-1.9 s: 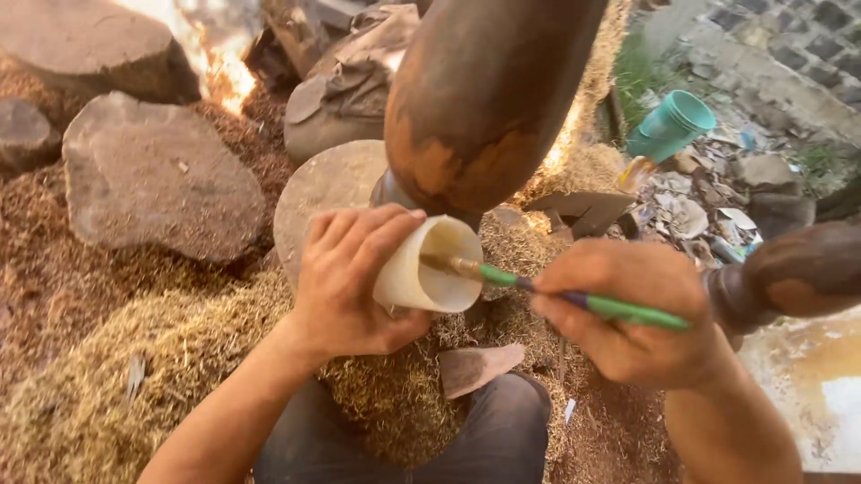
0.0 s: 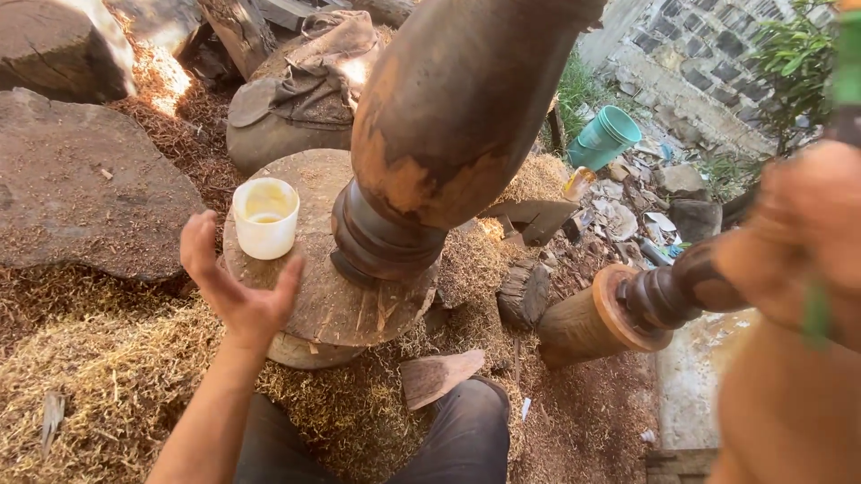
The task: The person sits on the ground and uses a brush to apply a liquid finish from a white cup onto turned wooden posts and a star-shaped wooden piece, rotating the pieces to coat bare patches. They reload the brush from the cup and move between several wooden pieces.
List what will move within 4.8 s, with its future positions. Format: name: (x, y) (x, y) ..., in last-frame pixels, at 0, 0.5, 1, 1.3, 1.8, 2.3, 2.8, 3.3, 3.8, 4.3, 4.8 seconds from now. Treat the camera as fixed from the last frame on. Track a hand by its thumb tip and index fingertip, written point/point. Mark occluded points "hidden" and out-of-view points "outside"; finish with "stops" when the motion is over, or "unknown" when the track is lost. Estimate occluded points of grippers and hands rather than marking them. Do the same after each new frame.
green-handled paintbrush: (837, 175) (672, 98) (563, 121) (677, 128) (739, 112) (691, 126) (687, 121) (659, 181) (554, 211) (566, 182) (717, 205)
dark turned wooden post with star-shaped top: (444, 121) (444, 121) (456, 113) (468, 110) (464, 110) (458, 111) (459, 115) (462, 114) (488, 130) (496, 137) (465, 126)
left hand: (302, 253)/(211, 224) (362, 307)/(298, 273) (410, 275)/(341, 202) (410, 277)/(341, 201) (404, 277)/(341, 207) (406, 281)/(338, 209) (414, 285)/(341, 208) (412, 284)/(342, 208) (426, 306)/(361, 250) (460, 353)/(393, 291) (403, 351)/(351, 304)
right hand: (747, 124)/(761, 113) (662, 137)/(677, 122) (566, 151)/(571, 137) (642, 175)/(664, 157) (691, 138)/(697, 120) (639, 155)/(655, 133) (684, 154)/(677, 141) (623, 252)/(625, 219) (557, 179)/(545, 164) (568, 148)/(556, 136) (725, 223)/(736, 191)

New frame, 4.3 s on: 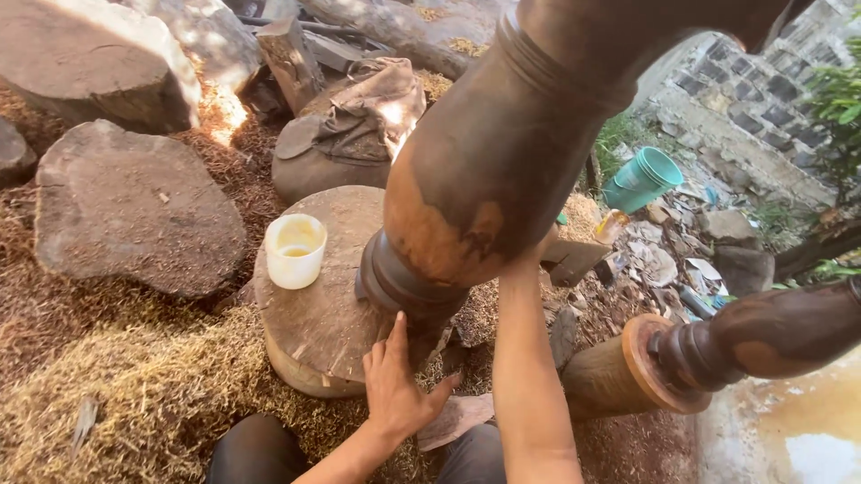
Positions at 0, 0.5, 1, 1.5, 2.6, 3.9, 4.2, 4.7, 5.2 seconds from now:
green-handled paintbrush: (561, 219) (647, 234) (658, 160) hidden (614, 147) (652, 213) (649, 174) (507, 156) (564, 236)
dark turned wooden post with star-shaped top: (491, 175) (458, 163) (458, 163) (458, 163) (458, 163) (458, 163) (458, 163) (458, 163) (492, 174)
left hand: (452, 378)/(391, 311) (396, 369)/(349, 319) (355, 374)/(296, 329) (332, 363)/(270, 325) (325, 276)/(238, 222) (369, 291)/(282, 234) (370, 294)/(285, 240) (388, 297)/(318, 240) (426, 97)/(469, 117)
right hand: (562, 188)/(552, 176) (657, 251)/(656, 222) (633, 202)/(640, 201) unknown

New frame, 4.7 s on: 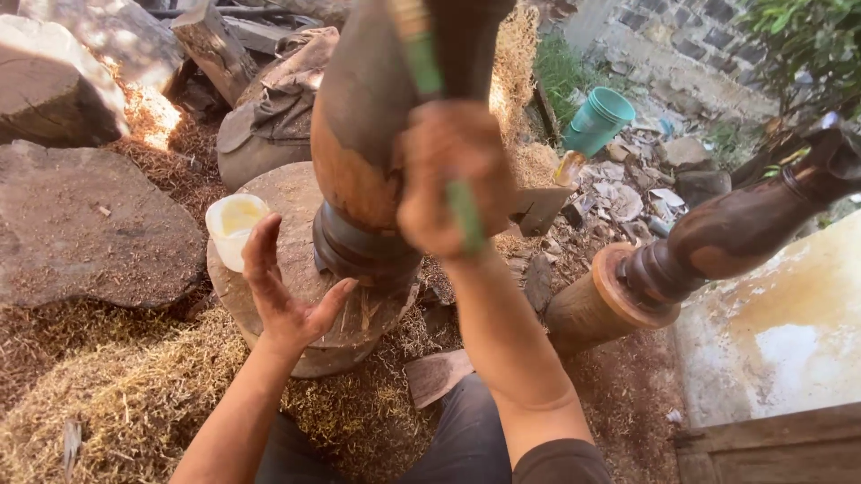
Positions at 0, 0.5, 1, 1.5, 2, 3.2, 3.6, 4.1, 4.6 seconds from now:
white plastic cup: (237, 230) (237, 230) (237, 230) (237, 230) (240, 321) (355, 201) (203, 222) (192, 237) (220, 259)
green-handled paintbrush: (433, 101) (521, 182) (519, 162) (566, 172) hidden (633, 226) (719, 82) (540, 159) (594, 145)
dark turned wooden post with star-shaped top: (387, 114) (433, 128) (436, 140) (454, 151) (400, 138) stops
left hand: (351, 278)/(257, 231) (348, 55)/(403, 71) (398, 171)/(329, 142) (295, 204)/(195, 160) (265, 333)/(198, 297) (401, 271)/(309, 140) (273, 255)/(183, 177) (253, 264)/(176, 210) (269, 284)/(203, 228)
right hand: (429, 145)/(435, 136) (522, 198)/(524, 178) (504, 141)/(487, 120) (561, 160)/(555, 145) unknown

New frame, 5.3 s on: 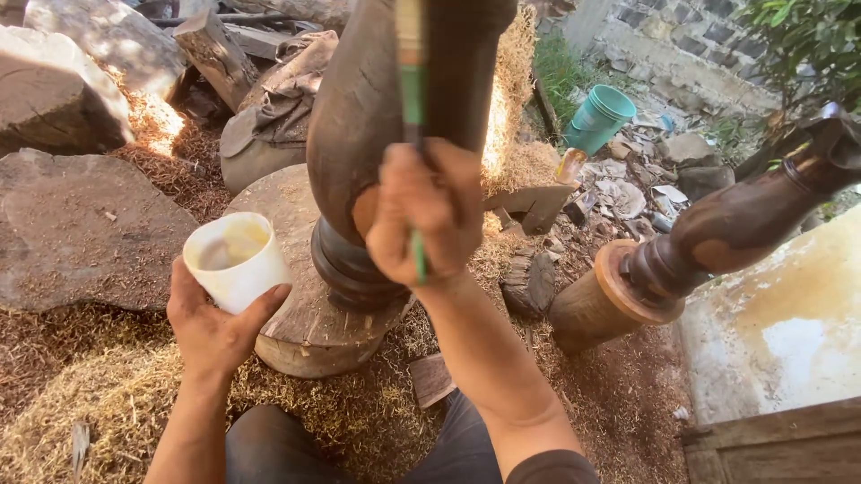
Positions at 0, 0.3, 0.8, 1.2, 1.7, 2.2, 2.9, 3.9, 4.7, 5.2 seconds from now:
white plastic cup: (237, 262) (210, 276) (226, 291) (221, 299) (227, 315) (182, 284) outside outside outside outside
green-handled paintbrush: (413, 134) (574, 150) (590, 84) (827, 90) (674, 41) outside hidden outside outside outside
left hand: (280, 285)/(221, 243) (256, 294)/(192, 255) (265, 308)/(206, 270) (262, 313)/(203, 279) (265, 325)/(210, 291) (231, 290)/(145, 252) (62, 29)/outside outside outside outside
right hand: (407, 168)/(414, 156) (546, 169)/(549, 163) (567, 134)/(551, 122) (578, 128)/(553, 125) (637, 84)/(650, 64) (699, 21)/(695, 42) unknown

